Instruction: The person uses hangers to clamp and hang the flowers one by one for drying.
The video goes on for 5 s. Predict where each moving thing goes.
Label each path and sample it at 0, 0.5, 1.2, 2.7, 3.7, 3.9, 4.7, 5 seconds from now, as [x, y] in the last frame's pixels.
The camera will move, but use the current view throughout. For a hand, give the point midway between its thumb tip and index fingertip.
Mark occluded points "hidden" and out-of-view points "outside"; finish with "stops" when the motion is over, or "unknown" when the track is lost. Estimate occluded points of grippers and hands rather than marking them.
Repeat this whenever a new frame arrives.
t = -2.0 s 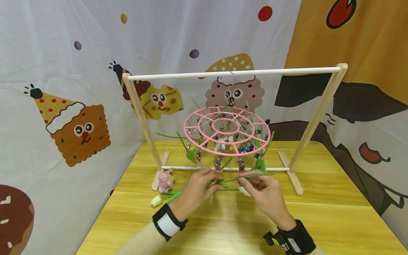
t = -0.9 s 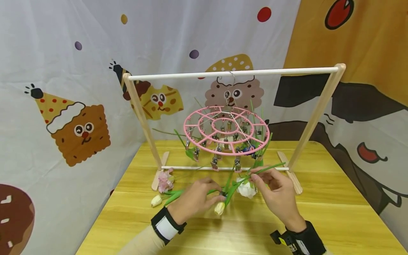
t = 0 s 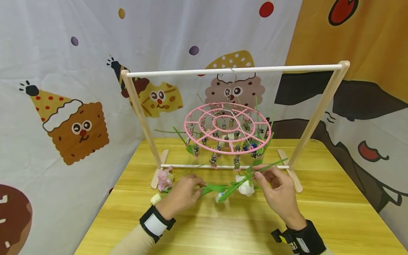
pale blue tulip: [246, 178] [248, 176] [247, 175] [247, 171] stops
yellow tulip: [210, 188] [210, 191] [222, 201] stops
left hand: [206, 189] [204, 189] [228, 175] [238, 163] [231, 163] [232, 162] [236, 163] [232, 169]
right hand: [259, 174] [262, 171] [260, 170] [256, 168] [253, 168] [253, 168] [252, 167] [256, 166]

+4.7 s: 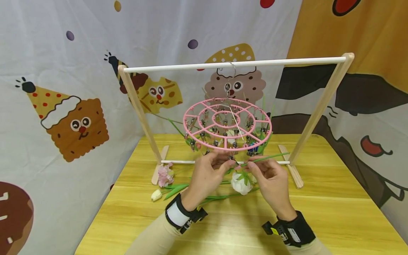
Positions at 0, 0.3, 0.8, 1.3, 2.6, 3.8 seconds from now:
pale blue tulip: [245, 164] [246, 166] [251, 169] [259, 167] [252, 165] [252, 165]
yellow tulip: [221, 197] [221, 197] [221, 197] [221, 197] [226, 198] [230, 183]
left hand: [236, 159] [232, 166] [219, 176] [210, 186] [219, 202] [214, 187]
right hand: [253, 163] [256, 162] [261, 160] [269, 156] [272, 163] [271, 180]

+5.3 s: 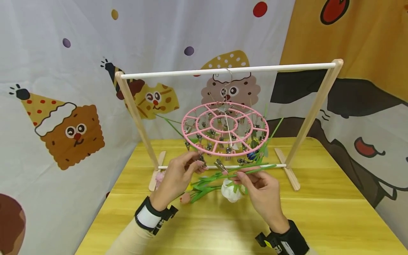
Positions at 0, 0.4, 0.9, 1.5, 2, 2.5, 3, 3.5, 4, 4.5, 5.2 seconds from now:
yellow tulip: [226, 175] [230, 177] [228, 171] [230, 170] [231, 170] [227, 171] [226, 170] [228, 172] [236, 168] [242, 167] [244, 165]
left hand: [206, 161] [212, 165] [216, 163] [218, 160] [219, 161] [218, 161] [218, 162] [224, 164] [221, 169] [214, 183] [201, 194]
right hand: [241, 175] [245, 176] [243, 170] [244, 168] [246, 168] [241, 168] [242, 168] [240, 170] [246, 167] [251, 164] [244, 185]

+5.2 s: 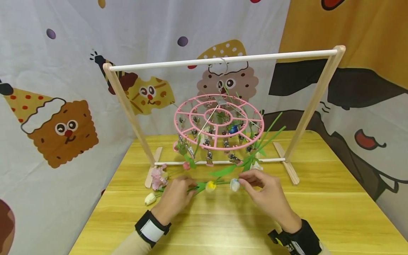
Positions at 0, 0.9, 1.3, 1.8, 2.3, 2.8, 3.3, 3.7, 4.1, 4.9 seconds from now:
peach tulip: [203, 186] [206, 195] [209, 198] [212, 201] [213, 202] [212, 198] [217, 192] [220, 182] [223, 172] [230, 167]
left hand: [198, 191] [199, 197] [202, 203] [204, 206] [198, 206] [210, 200] [215, 195] [206, 186] [206, 178] [195, 163]
right hand: [242, 181] [226, 197] [228, 202] [230, 206] [230, 206] [228, 201] [231, 195] [245, 184] [243, 173] [233, 169]

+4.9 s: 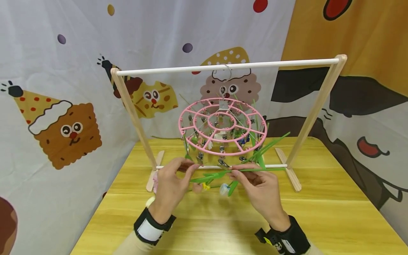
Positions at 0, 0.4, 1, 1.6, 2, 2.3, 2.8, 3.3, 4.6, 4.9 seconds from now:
peach tulip: [234, 171] [232, 170] [232, 172] [228, 174] [229, 174] [228, 174] [228, 173] [230, 174] [241, 171] [244, 170]
left hand: [198, 166] [201, 154] [210, 160] [215, 165] [217, 163] [218, 163] [219, 162] [222, 163] [195, 183] [189, 189]
right hand: [236, 173] [234, 172] [235, 173] [232, 174] [232, 174] [231, 173] [232, 172] [235, 172] [251, 164] [253, 164]

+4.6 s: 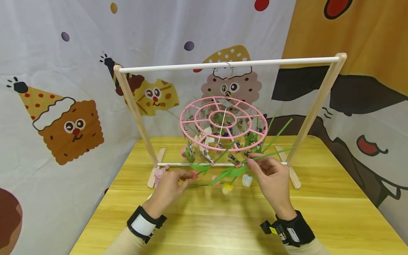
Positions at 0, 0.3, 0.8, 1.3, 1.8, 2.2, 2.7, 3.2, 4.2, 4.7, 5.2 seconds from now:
peach tulip: [243, 166] [245, 165] [244, 164] [233, 165] stops
cream white tulip: [190, 186] [188, 187] [189, 187] [190, 189] [195, 194] [199, 198] [206, 200] [208, 197] [213, 191] [217, 189] [214, 190]
left hand: [196, 179] [190, 186] [187, 191] [187, 192] [192, 196] [199, 202] [203, 205] [206, 202] [211, 197] [190, 175] [181, 132]
right hand: [252, 161] [254, 161] [256, 165] [253, 172] [243, 184] [239, 195] [240, 201] [238, 194] [228, 190] [230, 189] [228, 193]

